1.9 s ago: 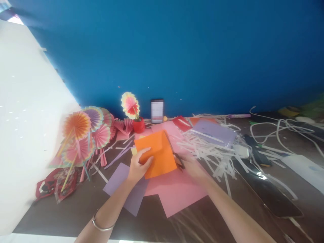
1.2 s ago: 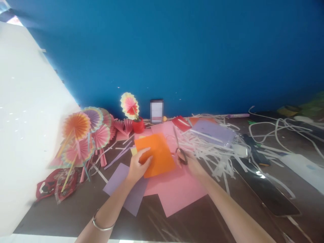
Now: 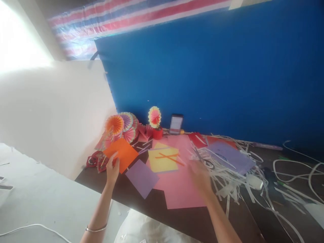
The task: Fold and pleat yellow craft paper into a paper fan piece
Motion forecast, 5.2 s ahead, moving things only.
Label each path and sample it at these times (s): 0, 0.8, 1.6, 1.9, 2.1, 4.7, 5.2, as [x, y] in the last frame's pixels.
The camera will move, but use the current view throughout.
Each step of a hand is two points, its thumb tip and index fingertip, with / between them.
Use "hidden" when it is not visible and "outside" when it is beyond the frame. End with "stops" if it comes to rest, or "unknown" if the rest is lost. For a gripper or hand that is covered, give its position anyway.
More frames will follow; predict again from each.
orange paper sheet: [120, 155] [138, 155] [195, 150] stops
black-handled scissors: [199, 157] [205, 164] stops
purple paper square: [142, 178] [152, 186] [205, 192] [200, 175] [191, 160] [181, 150] [181, 150]
narrow orange paper strip: [167, 157] [167, 157] hidden hidden hidden [161, 156] [159, 154]
thin white tape roll: hidden hidden hidden hidden hidden [254, 167] [186, 165]
left hand: [118, 157]/[118, 152] [134, 157]/[134, 153] [189, 145]/[187, 142] unknown
right hand: [189, 166]/[187, 162] [167, 198]/[159, 188] [216, 214]/[216, 200] [209, 194]/[208, 182] [198, 172]/[198, 165] [258, 164]/[249, 165] [197, 171]/[193, 169]

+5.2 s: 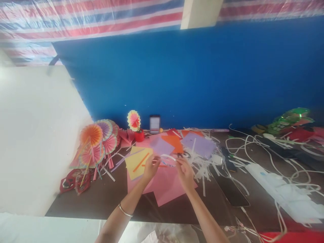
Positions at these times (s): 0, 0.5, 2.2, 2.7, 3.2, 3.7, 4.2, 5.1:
narrow orange paper strip: [160, 166] hidden [148, 160] [149, 160] stops
thin white tape roll: [168, 160] [163, 167] [166, 174] [161, 178] [158, 167] stops
left hand: [161, 159]/[162, 157] [159, 165]/[160, 165] [148, 161]/[148, 160] [150, 160]/[150, 160] [152, 163]/[152, 159] [152, 164]/[153, 159] [152, 164]/[153, 160] [154, 162]/[152, 156]
right hand: [177, 163]/[174, 161] [168, 167]/[165, 165] [165, 169]/[162, 171] [157, 172]/[154, 177] [153, 162]/[152, 161] stops

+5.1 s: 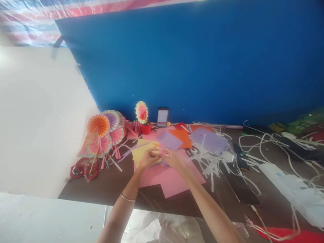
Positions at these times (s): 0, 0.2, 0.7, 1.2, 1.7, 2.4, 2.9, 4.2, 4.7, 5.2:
left hand: [162, 156]/[160, 150] [160, 155]/[159, 150] [159, 153]/[157, 149] [160, 152]/[158, 150] [160, 152]/[163, 153] [157, 149]/[160, 152] [159, 151]/[162, 152] [162, 154]/[163, 157] [160, 151]/[163, 154] [159, 151]/[164, 151]

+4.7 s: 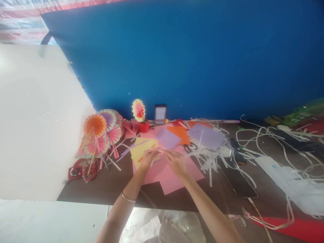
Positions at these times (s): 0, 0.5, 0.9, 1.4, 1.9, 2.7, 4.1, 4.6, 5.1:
thin white tape roll: hidden hidden hidden [167, 164] hidden hidden [182, 151] [183, 151] hidden
left hand: [158, 149]/[161, 152] [157, 149]/[162, 149] [161, 152]/[163, 153] [163, 154]/[164, 153] [162, 156]/[163, 150] [163, 155]/[163, 150] [163, 157]/[163, 153] [163, 158]/[164, 153] [159, 154]/[163, 150]
right hand: [165, 154]/[161, 153] [165, 154]/[162, 153] [165, 154]/[162, 154] [164, 151]/[161, 155] [168, 152]/[167, 154] [169, 147]/[171, 152] [174, 145]/[175, 149] [176, 144]/[176, 148] [174, 147]/[171, 149]

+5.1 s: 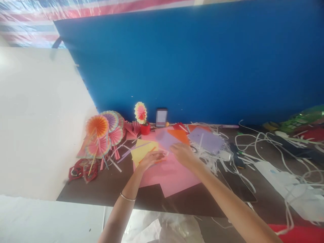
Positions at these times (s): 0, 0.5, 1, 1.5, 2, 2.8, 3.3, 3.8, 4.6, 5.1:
right hand: [174, 150]/[171, 152] [171, 156]/[164, 154] [165, 157]/[162, 156] [166, 156]/[162, 155] [165, 156]/[163, 155] [164, 157]/[161, 158] [166, 158]/[160, 156] [168, 158]/[162, 155] [167, 160]/[163, 155] [169, 157]/[166, 157]

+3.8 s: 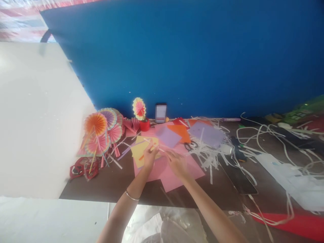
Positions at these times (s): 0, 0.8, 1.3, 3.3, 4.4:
narrow orange paper strip: [163, 151] [164, 152] [165, 149] [169, 148] [170, 149]
narrow orange paper strip: [145, 155] [145, 155] [145, 155] [145, 155] [150, 141]
left hand: [158, 148]/[153, 140] [159, 148]/[155, 140] [154, 146]/[148, 139] [137, 143]/[134, 136] [147, 143]/[144, 139]
right hand: [169, 154]/[162, 151] [168, 156]/[163, 151] [169, 153]/[167, 153] [176, 154]/[173, 152] [175, 155]/[172, 152]

